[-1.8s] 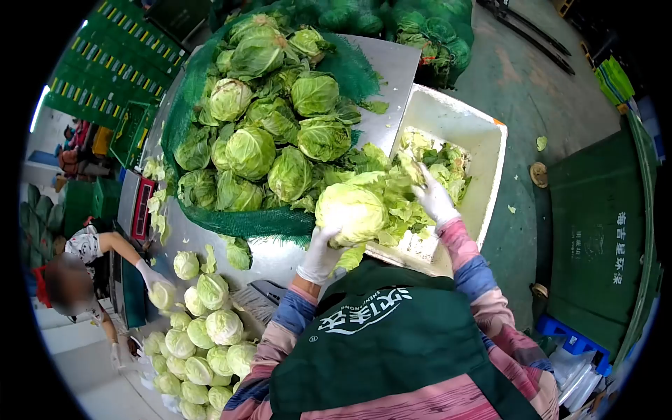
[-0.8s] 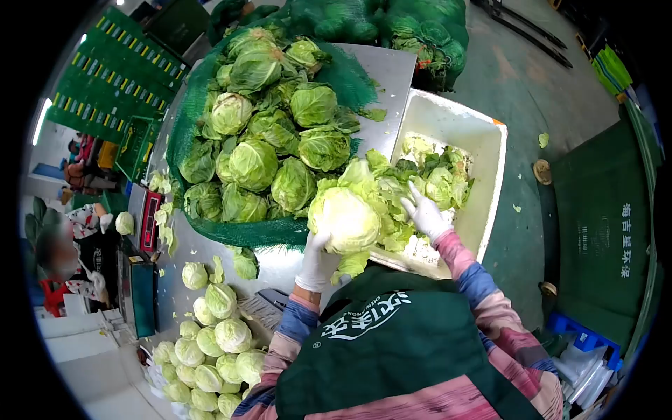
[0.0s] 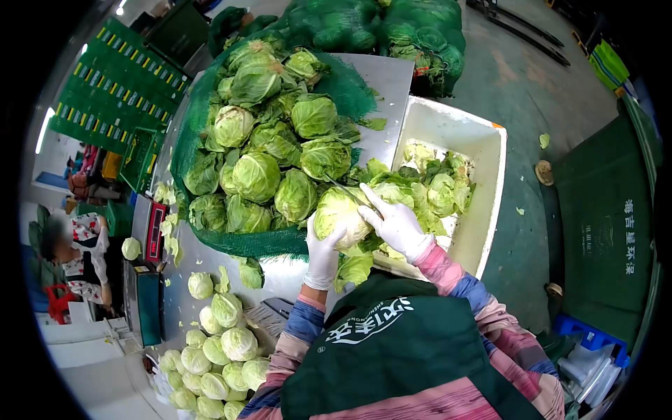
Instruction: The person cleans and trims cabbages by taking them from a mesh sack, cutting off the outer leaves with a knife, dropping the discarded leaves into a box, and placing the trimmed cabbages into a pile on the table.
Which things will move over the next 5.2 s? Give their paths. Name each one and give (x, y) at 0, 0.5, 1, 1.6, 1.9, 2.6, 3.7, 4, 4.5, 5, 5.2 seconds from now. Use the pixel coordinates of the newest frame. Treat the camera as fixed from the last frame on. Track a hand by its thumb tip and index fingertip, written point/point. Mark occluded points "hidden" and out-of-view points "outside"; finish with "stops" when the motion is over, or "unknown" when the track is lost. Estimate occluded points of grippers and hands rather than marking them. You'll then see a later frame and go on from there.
knife: (352, 194) (361, 189) (336, 228) (369, 167) (331, 206) hidden (363, 188) (362, 178) (358, 192) (339, 200) (366, 200)
large pale cabbage: (342, 216) (343, 220) (343, 234) (336, 215) (328, 211) (335, 226) (330, 206) (328, 209) (328, 210) (320, 219) (326, 220)
left hand: (342, 227)/(327, 208) (333, 229)/(335, 211) (345, 235)/(341, 218) (313, 224)/(326, 205) (320, 222)/(315, 201) (328, 243)/(321, 206) (330, 218)/(310, 196) (326, 221)/(309, 200) (321, 215)/(314, 203) (312, 221)/(311, 205) (312, 227)/(321, 212)
right hand: (360, 214)/(365, 186) (368, 209)/(367, 177) (358, 238)/(353, 204) (375, 190)/(373, 180) (348, 224)/(358, 180) (395, 194)/(402, 184) (344, 215)/(352, 177) (360, 216)/(355, 185) (350, 217)/(351, 186) (335, 239)/(340, 194) (357, 219)/(356, 203)

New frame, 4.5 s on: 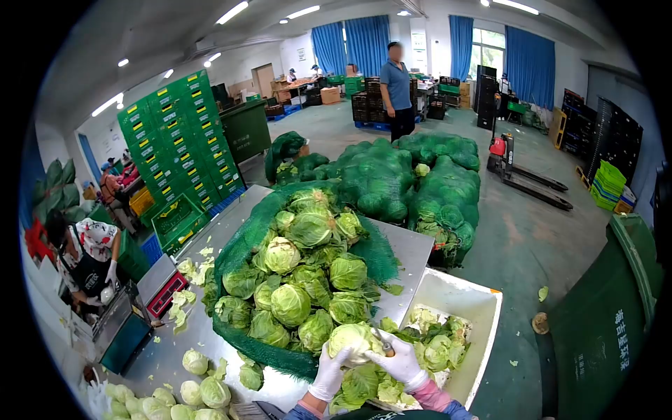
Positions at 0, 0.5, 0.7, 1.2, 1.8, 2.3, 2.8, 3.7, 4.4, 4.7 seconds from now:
knife: (380, 336) (365, 339) (381, 344) (371, 344) (391, 315) (402, 305) (380, 341) (344, 347) (385, 324) (356, 331)
large pale cabbage: (354, 344) (345, 350) (344, 353) (350, 353) (352, 344) (353, 348) (356, 349) (349, 348) (351, 347) (312, 358)
left hand: (347, 347)/(341, 338) (339, 349)/(338, 339) (334, 355)/(342, 346) (340, 355)/(345, 346) (338, 346)/(351, 333) (331, 347)/(350, 336) (330, 345)/(353, 338) (333, 349)/(340, 337) (365, 370)/(331, 327) (331, 376)/(294, 345)
right hand: (371, 351)/(376, 331) (355, 365)/(367, 335) (371, 355)/(373, 344) (363, 358)/(370, 336) (383, 337)/(382, 330) (387, 327)/(390, 323) (367, 353)/(375, 334) (361, 362)/(360, 337) (381, 337)/(374, 335) (351, 345)/(346, 344)

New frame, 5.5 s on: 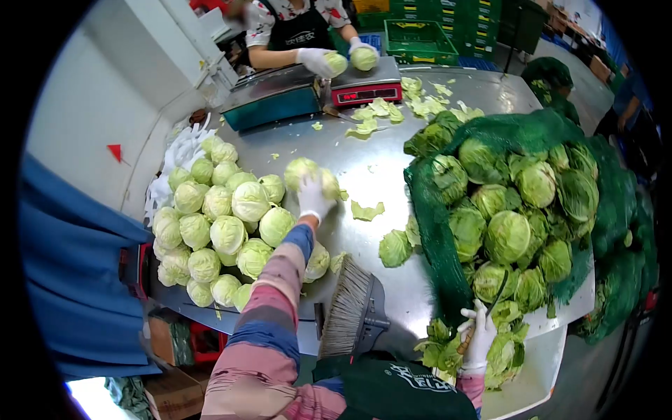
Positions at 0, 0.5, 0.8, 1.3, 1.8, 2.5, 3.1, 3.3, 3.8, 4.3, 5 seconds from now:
knife: (469, 320) (480, 284) hidden hidden hidden (506, 387) (536, 348) (521, 350) (522, 343) (521, 343) (508, 350)
green cabbage: (494, 281) (494, 281) (494, 281) (494, 281) (514, 280) (512, 291) (514, 306) (491, 313) (489, 315) (495, 314) (466, 320)
small pale cabbage: (326, 186) (262, 138) stops
small pale cabbage: (300, 173) (245, 133) stops
left hand: (333, 202)/(317, 171) (256, 173)/(251, 172) (257, 185)/(254, 178) (487, 292)/(493, 288) (532, 293)/(529, 266) (534, 315)/(550, 294) (527, 347)/(548, 313) (508, 353)/(533, 319) (508, 352)/(528, 318) (510, 357)/(528, 323) (475, 365)/(502, 329)
right hand: (483, 309)/(477, 301) (464, 299)/(463, 292) (454, 287)/(457, 277) (501, 329)/(504, 318) (493, 368)/(498, 361) (509, 380)/(513, 377) (532, 351)/(533, 346) (515, 356)/(515, 357) (510, 359)/(511, 362) (513, 357)/(509, 356) (504, 361)/(508, 351)

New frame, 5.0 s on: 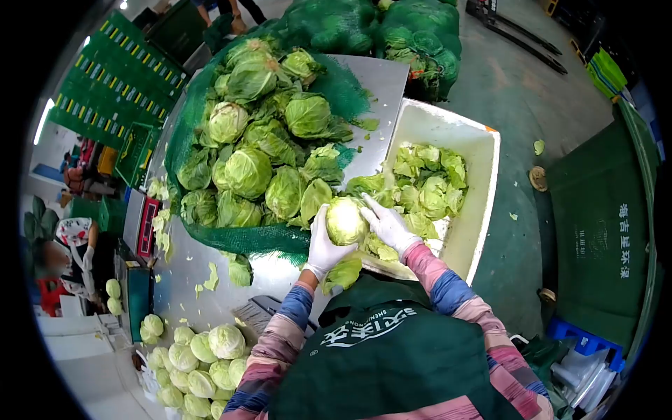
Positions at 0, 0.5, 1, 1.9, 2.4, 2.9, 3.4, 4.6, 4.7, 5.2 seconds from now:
knife: (357, 199) (351, 202) (353, 199) (355, 193) (371, 184) (377, 199) (365, 202) (385, 191) (363, 208) (368, 195)
green cabbage: (345, 220) (344, 221) (338, 223) (342, 220) (342, 222) (330, 234) (344, 214) (338, 227) stops
left hand: (354, 243)/(323, 205) (355, 237)/(326, 207) (339, 223)/(321, 226) (341, 222)/(334, 224) (331, 226)/(331, 224) (321, 234)/(327, 234) (358, 232)/(326, 204) (339, 250)/(316, 218) stops
right hand: (364, 209)/(366, 197) (358, 210)/(356, 201) (356, 228)/(363, 209) (348, 218)/(366, 198) (360, 206)/(372, 201) (374, 218)/(382, 216) (363, 213)/(368, 201) (374, 217)/(378, 204) (353, 226)/(364, 201) (367, 222)/(364, 204)

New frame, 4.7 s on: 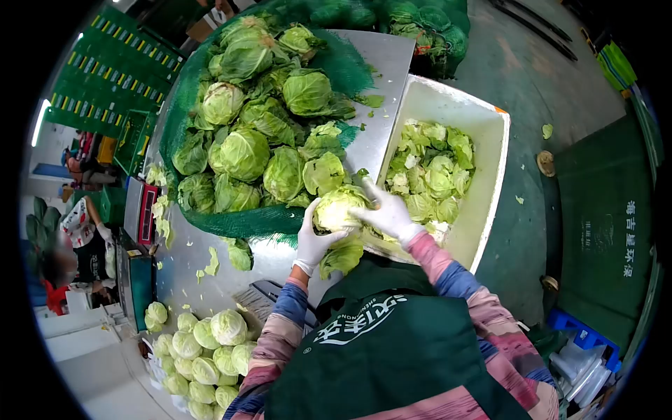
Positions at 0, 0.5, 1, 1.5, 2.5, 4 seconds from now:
knife: (365, 190) (371, 176) (360, 169) (378, 173) (362, 204) (359, 195)
left hand: (345, 233)/(318, 200) (342, 235)/(317, 203) (343, 232)/(311, 202) (351, 221)/(317, 205) (349, 240)/(320, 214) (358, 241)/(322, 208)
right hand: (355, 210)/(367, 183) (370, 205)/(367, 185) (352, 190)/(362, 186) (373, 194)/(388, 180) (350, 218)/(363, 183) (359, 213)/(368, 183)

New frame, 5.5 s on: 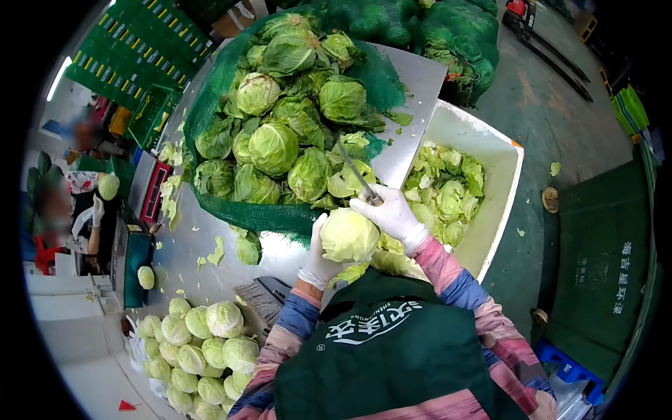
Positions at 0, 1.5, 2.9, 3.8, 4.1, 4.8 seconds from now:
knife: (357, 174) hidden hidden (361, 198) (373, 198) (352, 207)
green cabbage: (349, 236) (154, 297) stops
round green cabbage: (273, 148) (268, 144) (377, 200) (356, 218) stops
left hand: (317, 213)/(352, 211) (282, 133)/(248, 155) (385, 229)/(364, 183) (361, 226)/(334, 208) (348, 231)/(330, 213) (360, 223)/(332, 214)
right hand: (352, 208)/(367, 208) (406, 210)/(409, 212) (401, 211)/(403, 211) (369, 210)/(375, 198) (372, 203)/(381, 199) (366, 224)/(372, 198)

